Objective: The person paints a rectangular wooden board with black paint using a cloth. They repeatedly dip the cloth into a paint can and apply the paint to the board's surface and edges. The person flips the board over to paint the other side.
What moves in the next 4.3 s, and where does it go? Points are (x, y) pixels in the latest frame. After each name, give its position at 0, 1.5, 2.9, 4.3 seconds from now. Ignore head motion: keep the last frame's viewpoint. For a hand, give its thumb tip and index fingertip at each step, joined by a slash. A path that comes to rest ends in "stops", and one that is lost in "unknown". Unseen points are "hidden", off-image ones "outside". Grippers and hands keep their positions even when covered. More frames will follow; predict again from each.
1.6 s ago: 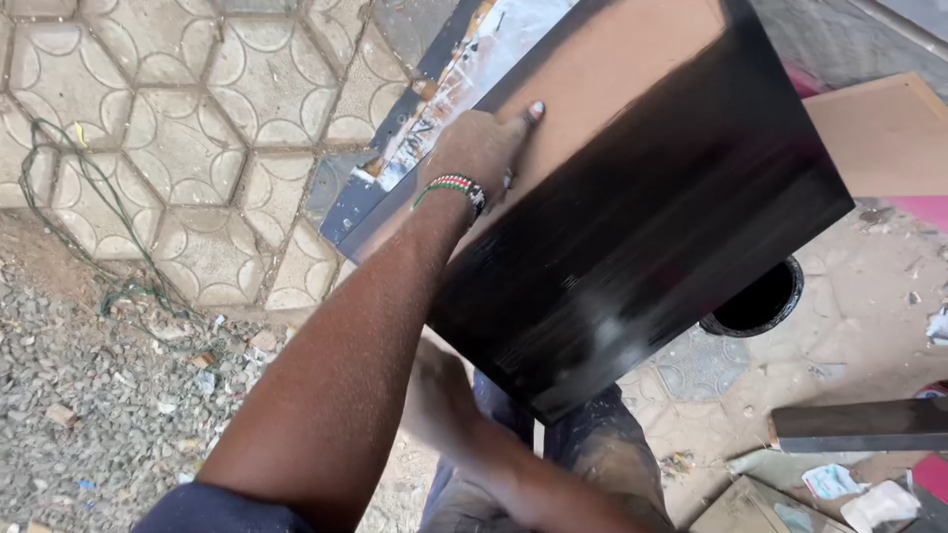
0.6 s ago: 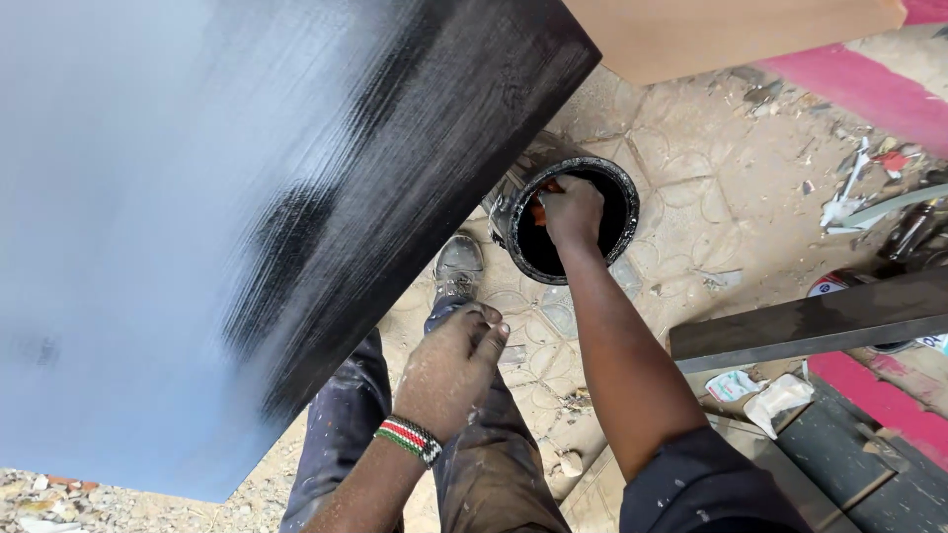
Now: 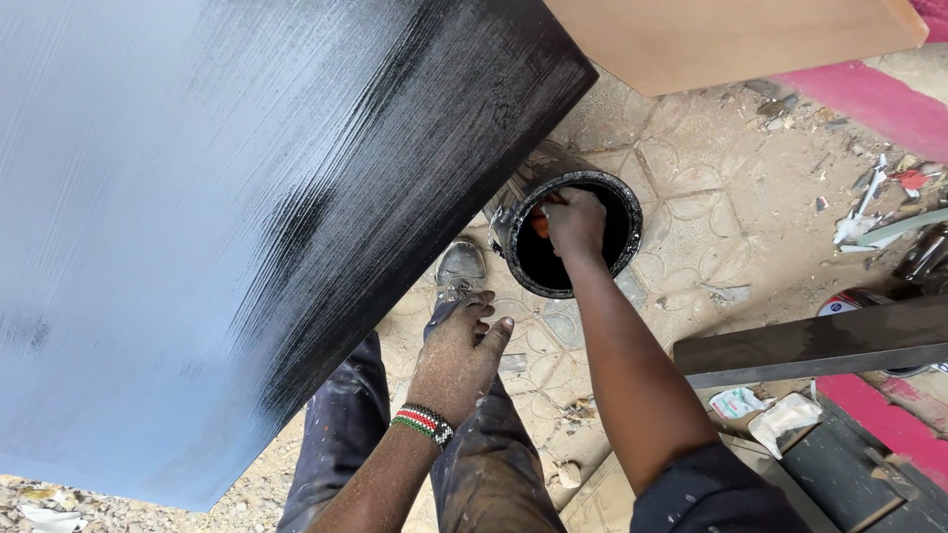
orange paint-soaked cloth: (545, 219) (399, 167) outside outside
left hand: (509, 319)/(494, 302) outside outside outside
right hand: (538, 207)/(541, 193) (439, 71)/(381, 115) outside outside

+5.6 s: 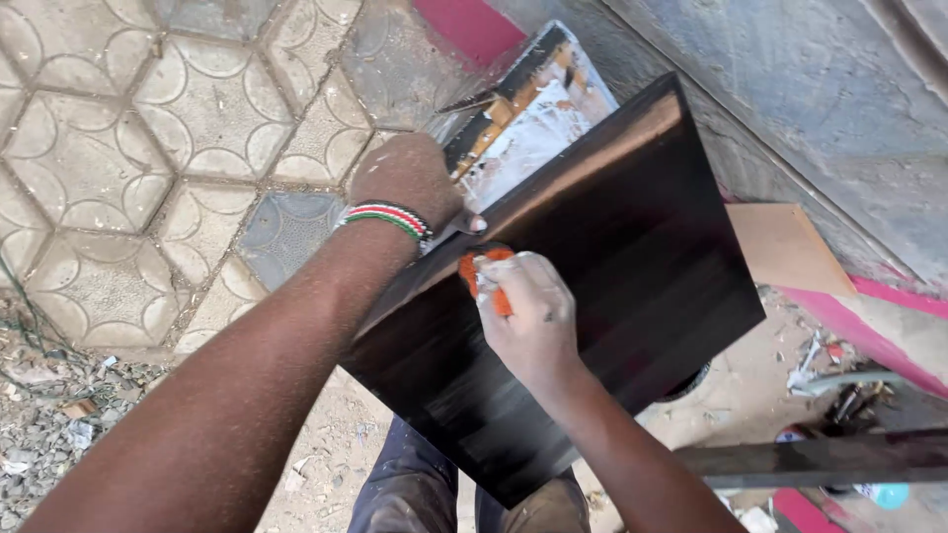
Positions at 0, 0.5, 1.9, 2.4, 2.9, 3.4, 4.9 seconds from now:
orange paint-soaked cloth: (486, 275) (508, 260) hidden (647, 470) (658, 374) (638, 344) (653, 385)
left hand: (451, 188)/(430, 182) (460, 184)/(431, 191) (485, 210)/(445, 158) (509, 403)/(516, 405) (614, 463)/(617, 455) (629, 453)/(624, 438) (632, 415)/(624, 373)
right hand: (481, 280)/(479, 271) (502, 256)/(502, 249) (299, 445)/(311, 464) (663, 463)/(661, 445) (666, 377)/(663, 361) (638, 338)/(633, 339) (654, 379)/(647, 375)

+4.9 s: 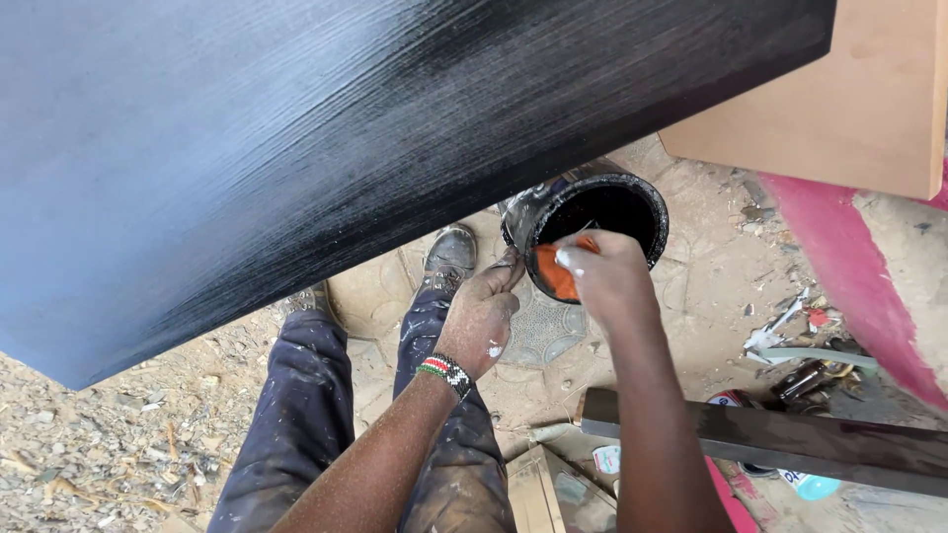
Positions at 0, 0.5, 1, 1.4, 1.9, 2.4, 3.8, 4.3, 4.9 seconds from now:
orange paint-soaked cloth: (560, 266) (573, 266) (618, 275) (413, 240) outside (92, 392) (430, 180) (675, 39) outside
left hand: (514, 306)/(525, 246) (516, 307)/(522, 253) (420, 304)/(436, 268) (357, 313)/(394, 267) (393, 344)/(370, 345) (388, 319)/(382, 300) (379, 354)/(348, 333) (390, 351)/(398, 306) (382, 361)/(403, 322)
right hand: (562, 257)/(555, 251) (591, 242)/(580, 253) (610, 276)/(625, 225) (460, 227)/(474, 204) outside (96, 412)/(108, 402) (433, 163)/(424, 151) (667, 31)/(673, 25) outside

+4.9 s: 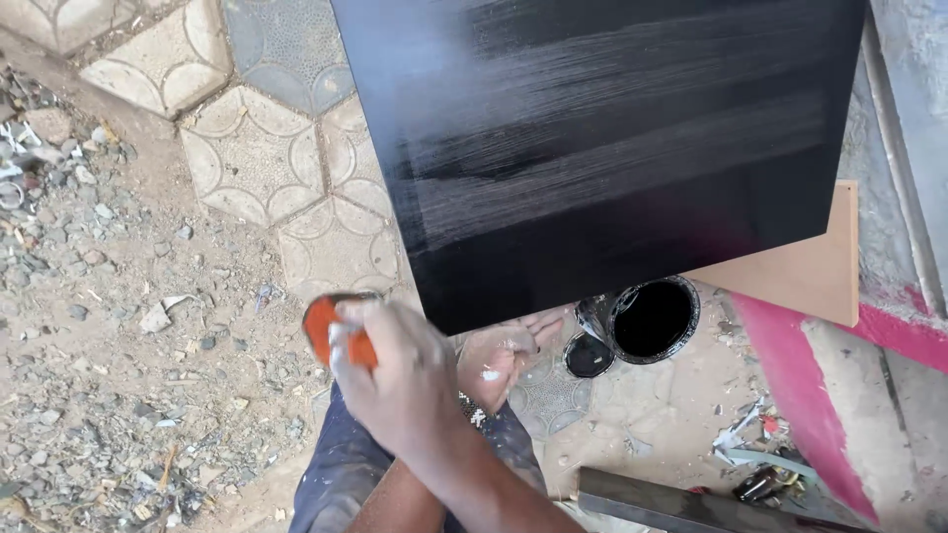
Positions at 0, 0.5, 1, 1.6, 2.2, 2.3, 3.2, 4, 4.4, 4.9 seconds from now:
orange paint-soaked cloth: (335, 330) (653, 340) (610, 302) (606, 307) (624, 324) (631, 328) (702, 170) (818, 155) (450, 245) (809, 137)
left hand: (537, 355)/(555, 331) (570, 351)/(575, 338) (591, 338)/(593, 347) (589, 330)/(581, 317) (605, 329)/(596, 308) (606, 329)/(598, 308) (381, 181)/(388, 172) (339, 67)/(363, 142) (405, 128)/(403, 120) outside/(416, 73)
right hand: (364, 332)/(361, 310) (655, 346)/(663, 329) (611, 292)/(613, 283) (616, 293)/(611, 293) (634, 310)/(632, 314) (643, 306)/(639, 315) (692, 171)/(702, 158) (820, 155)/(829, 143) (452, 255)/(450, 254) (805, 137)/(821, 132)

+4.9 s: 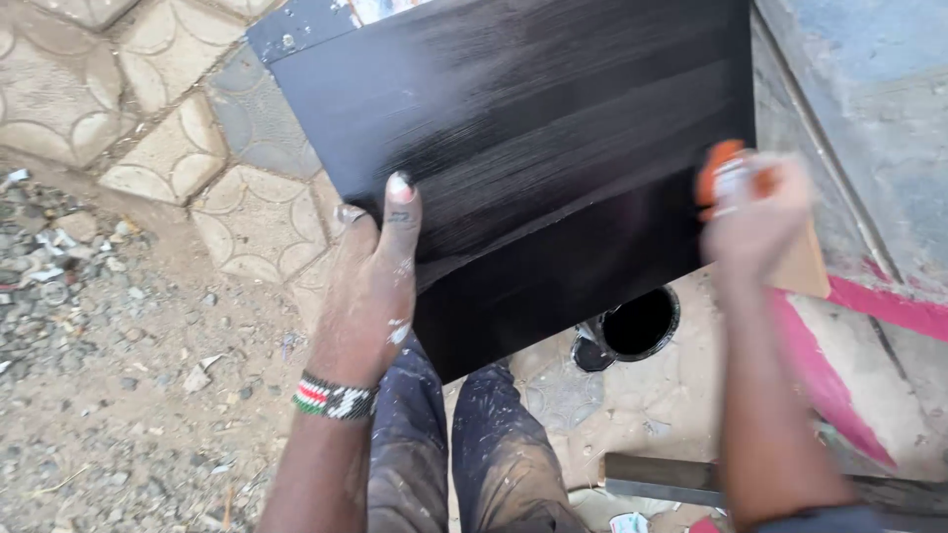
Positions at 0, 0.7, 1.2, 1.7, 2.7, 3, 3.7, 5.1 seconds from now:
orange paint-soaked cloth: (729, 178) (768, 154) (483, 245) (561, 194) (620, 311) (607, 308) (623, 333) (615, 334)
left hand: (398, 186)/(389, 207) (416, 112)/(366, 181) (403, 111)/(336, 181) (361, 96)/(381, 138) (629, 391)/(595, 380) (620, 383)/(589, 392) (603, 353)/(586, 342) (586, 359)/(596, 330)
right hand: (726, 177)/(737, 174) (772, 147)/(773, 137) (487, 249)/(492, 243) (569, 199)/(571, 200) (619, 314)/(621, 301) (606, 301)/(603, 302) (628, 321)/(627, 326) (623, 316)/(618, 329)

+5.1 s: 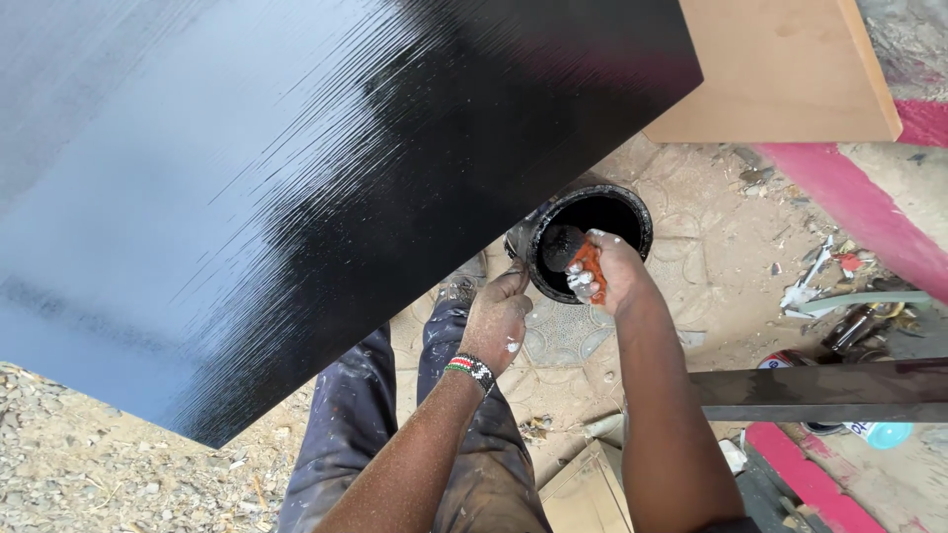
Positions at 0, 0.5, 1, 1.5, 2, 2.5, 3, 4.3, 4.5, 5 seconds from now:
orange paint-soaked cloth: (575, 259) (681, 292) (209, 46) (122, 178) (82, 164) outside (1, 232) outside outside (370, 405)
left hand: (527, 309)/(541, 263) (454, 350)/(482, 361) outside outside outside outside outside unknown
right hand: (583, 233)/(577, 252) (702, 263)/(670, 265) (213, 41)/outside (147, 173)/(121, 164) (96, 145)/(123, 188) outside (25, 247)/(3, 236) outside outside (374, 400)/(380, 361)

